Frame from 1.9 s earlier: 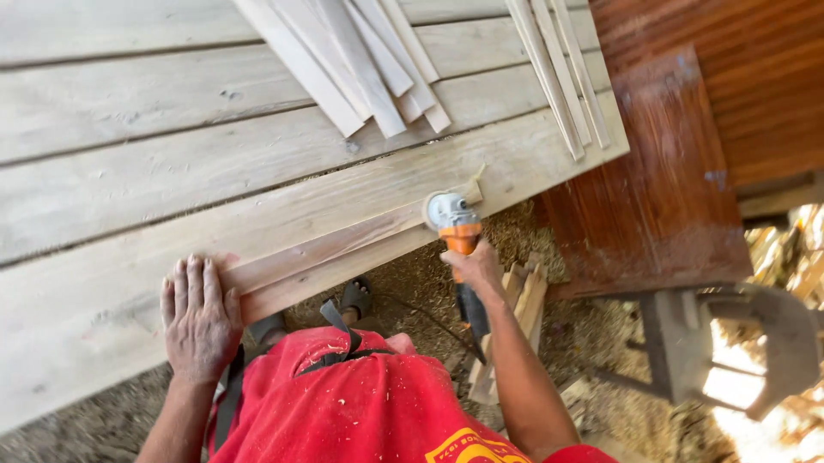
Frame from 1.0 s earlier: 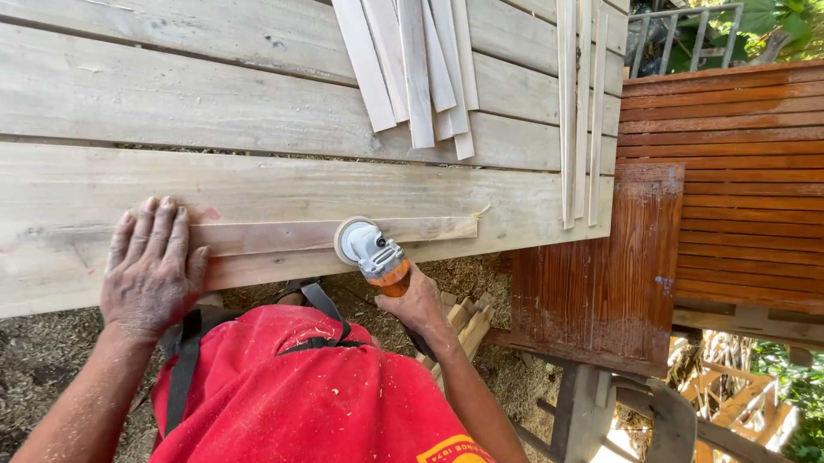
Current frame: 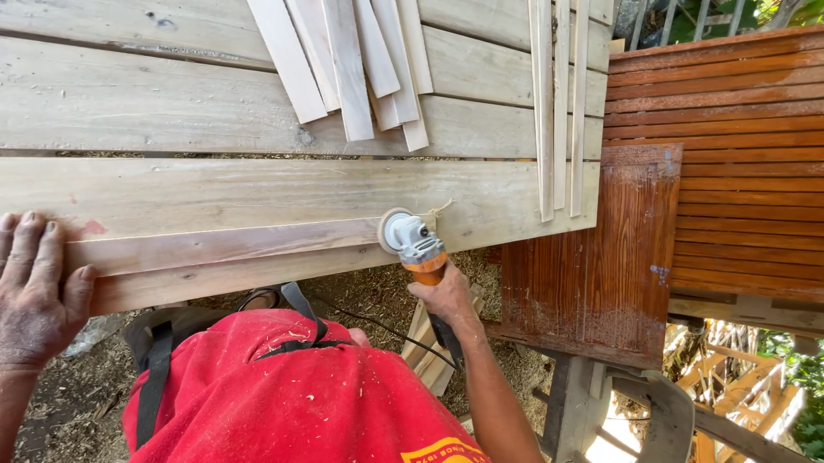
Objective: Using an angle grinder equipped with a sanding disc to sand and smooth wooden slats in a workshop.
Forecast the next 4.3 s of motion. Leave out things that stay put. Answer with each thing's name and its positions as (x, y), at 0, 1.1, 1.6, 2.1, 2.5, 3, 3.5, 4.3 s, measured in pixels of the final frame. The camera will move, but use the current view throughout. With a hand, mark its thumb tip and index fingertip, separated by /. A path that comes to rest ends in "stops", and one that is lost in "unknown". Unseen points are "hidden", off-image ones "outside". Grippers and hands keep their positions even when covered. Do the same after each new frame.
orange angle grinder: (426, 265) (459, 269) (400, 282) (378, 280) (440, 269) (455, 269) (368, 266) (266, 279)
pale wooden slat: (232, 243) (224, 242) (224, 241) (218, 242) (223, 239) (221, 239) (246, 231) (190, 244)
left hand: (90, 266)/(54, 227) (85, 266)/(42, 226) (82, 264)/(39, 224) (79, 265)/(38, 225) (84, 263)/(43, 232) (79, 267)/(36, 225) (106, 264)/(78, 224) (29, 269)/outside
right hand: (411, 288)/(427, 266) (440, 285)/(452, 278) (385, 306)/(403, 282) (367, 307)/(386, 275) (423, 291)/(440, 274) (436, 285)/(448, 279) (357, 294)/(377, 266) (257, 315)/(280, 267)

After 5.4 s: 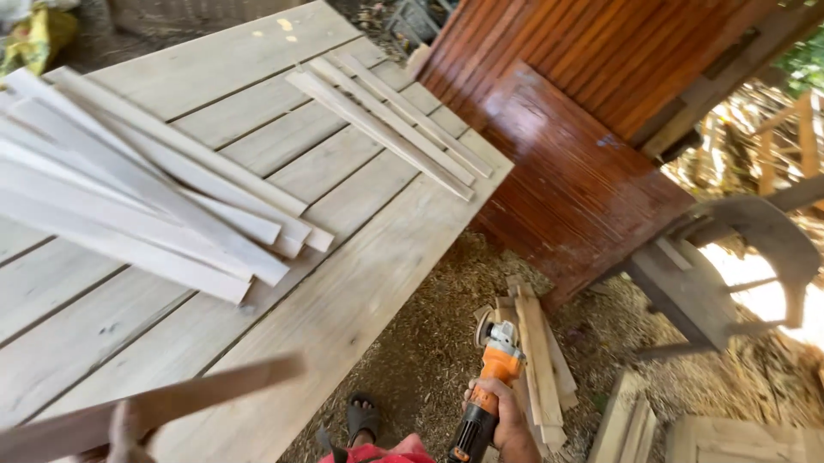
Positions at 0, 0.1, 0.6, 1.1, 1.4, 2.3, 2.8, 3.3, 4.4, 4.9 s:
orange angle grinder: (498, 367) (474, 361) (300, 391) (280, 386) (315, 343) (269, 375) (307, 338) (342, 317) (349, 312) (238, 415)
pale wooden slat: (109, 423) outside (161, 427) (146, 451) (147, 451) (146, 459) (148, 460) (152, 449) (149, 456) (162, 444)
left hand: (197, 429)/(196, 428) (194, 437)/(200, 438) (128, 444)/(97, 429) outside outside outside outside/(121, 457) (161, 461)/(118, 455) (171, 455)/(126, 450) outside
right hand: (482, 381)/(472, 383) (461, 376)/(455, 374) (307, 426)/(313, 374) (290, 409)/(294, 367) (322, 369)/(323, 332) (290, 396)/(285, 357) (320, 370)/(318, 330) (350, 348)/(354, 317) (346, 344)/(358, 316) (272, 437)/(268, 398)

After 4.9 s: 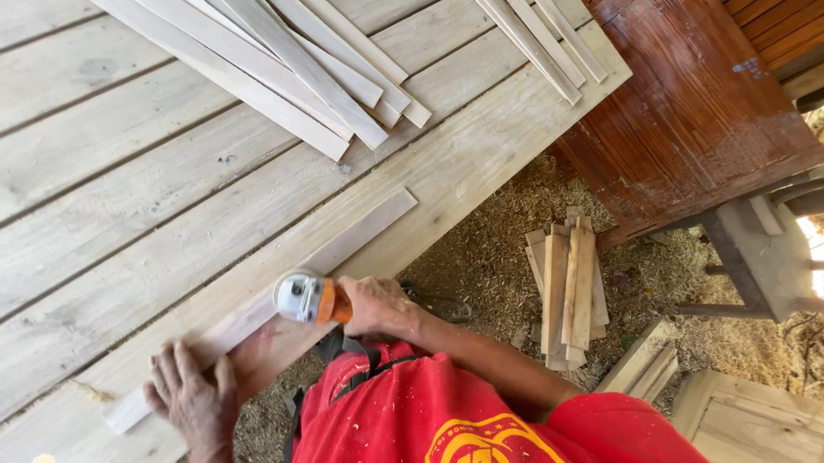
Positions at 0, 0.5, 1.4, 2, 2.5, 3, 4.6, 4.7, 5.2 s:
orange angle grinder: (327, 301) (503, 234) hidden hidden (595, 191) (484, 200) (478, 199) (483, 199) (431, 216)
pale wooden slat: (264, 309) (236, 254) (246, 155) (252, 100) stops
pale wooden slat: (538, 26) (538, 26) outside outside (484, 115) (285, 292) (272, 290) (274, 290) (213, 333)
left hand: (220, 355)/(176, 341) (216, 341)/(199, 338) (541, 121)/(552, 102) (549, 9)/outside unknown
right hand: (356, 327)/(353, 293) (486, 258)/(492, 251) unknown

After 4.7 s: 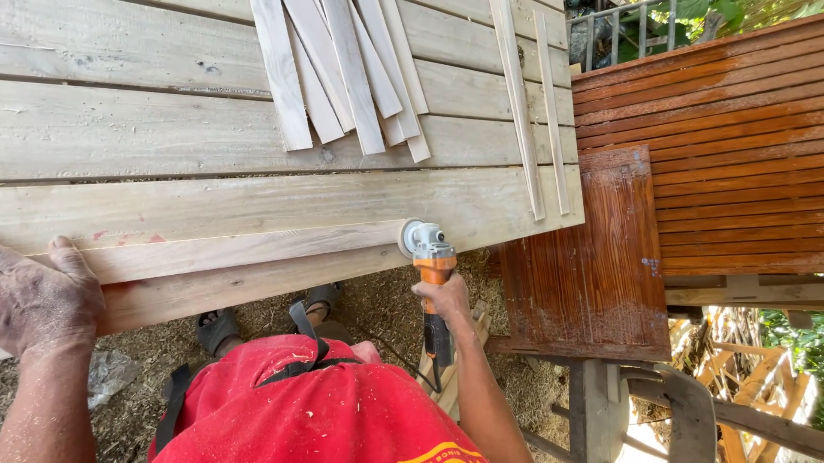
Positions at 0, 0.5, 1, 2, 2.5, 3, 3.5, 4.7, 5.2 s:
orange angle grinder: (435, 268) (384, 257) (275, 265) (416, 278) (440, 268) (326, 293) (212, 307) (324, 263) (159, 328)
pale wooden slat: (219, 252) (208, 255) (201, 251) (217, 248) (224, 247) (222, 263) (167, 266) (173, 266) (175, 271)
right hand: (415, 289)/(431, 275) (373, 288)/(390, 265) (276, 305)/(292, 257) (410, 304)/(422, 271) (426, 288)/(442, 271) (315, 323)/(338, 286) (199, 344)/(225, 290) (310, 295)/(334, 268) (132, 367)/(175, 311)

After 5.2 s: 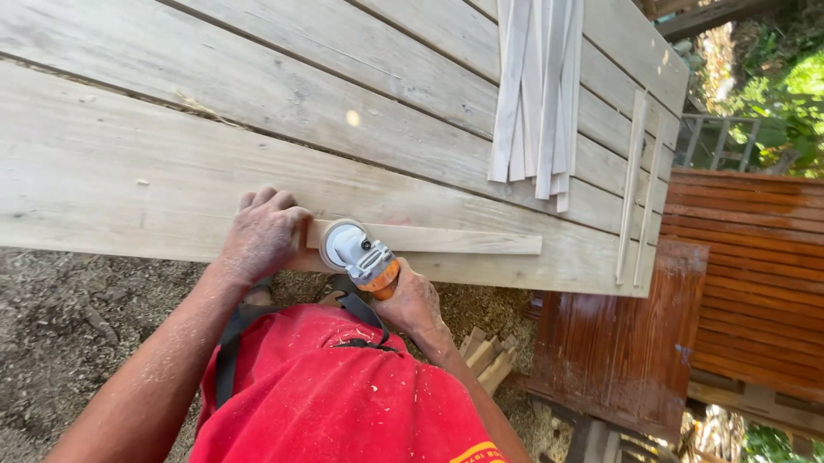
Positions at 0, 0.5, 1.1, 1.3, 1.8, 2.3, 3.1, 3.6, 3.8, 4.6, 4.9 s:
orange angle grinder: (379, 275) (378, 278) (412, 279) (412, 274) (450, 279) (528, 280) (558, 302) (449, 274) (421, 263) (509, 285) (524, 290)
pale wooden slat: (402, 238) (425, 246) (459, 248) (460, 248) (449, 241) (466, 245) (442, 226) (459, 241) (460, 239) (433, 243) (420, 241)
left hand: (299, 224)/(303, 218) (285, 216)/(303, 194) (337, 219)/(345, 209) (335, 219)/(346, 209) (359, 246)/(357, 220) (367, 248)/(374, 221) (342, 226)/(329, 186) (379, 225)/(376, 200) (376, 221)/(373, 198) (350, 227)/(344, 201) (329, 227)/(326, 207)
right hand: (360, 298)/(386, 267) (366, 298)/(387, 266) (403, 308)/(421, 273) (407, 300)/(421, 269) (441, 302)/(457, 275) (520, 299)/(529, 284) (544, 309)/(549, 307) (447, 302)/(458, 277) (427, 294)/(439, 266) (504, 308)/(514, 287) (518, 310)/(527, 293)

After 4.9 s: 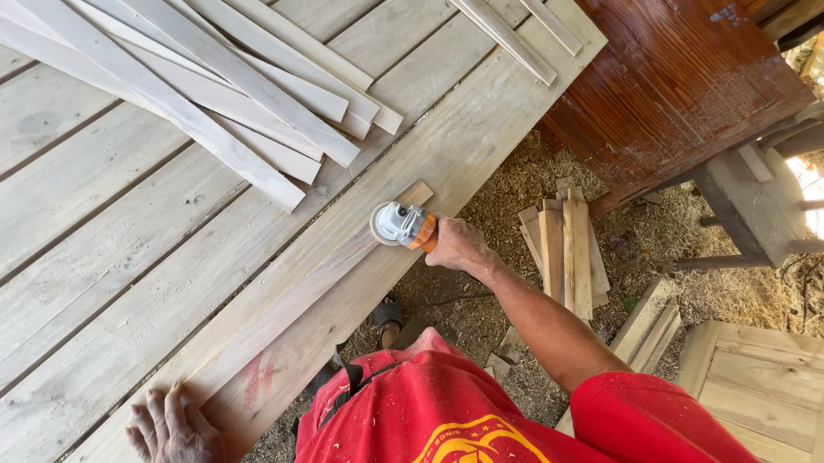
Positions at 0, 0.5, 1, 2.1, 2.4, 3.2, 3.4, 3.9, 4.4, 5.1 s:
orange angle grinder: (424, 231) (456, 207) (460, 206) (374, 241) (437, 181) (530, 284) (488, 270) (324, 298) (273, 311) (364, 236)
pale wooden slat: (306, 291) (301, 297) (308, 287) (300, 267) (301, 266) (148, 267) (147, 379) (220, 317) (191, 346) (197, 348)
left hand: (190, 399)/(176, 387) (186, 405)/(174, 399) (190, 388)/(176, 372) (198, 388)/(174, 370) (199, 388)/(175, 373) (169, 309)/(171, 303) (171, 359)/(164, 357) (169, 330)/(150, 319) (174, 367)/(113, 367) (193, 369)/(121, 369)
right hand: (432, 257)/(433, 226) (457, 237)/(463, 214) (457, 233)/(469, 208) (388, 271)/(388, 241) (440, 214)/(444, 197) (512, 288)/(509, 283) (471, 275)/(474, 263) (339, 327)/(345, 300) (291, 339)/(287, 294) (368, 263)/(375, 230)

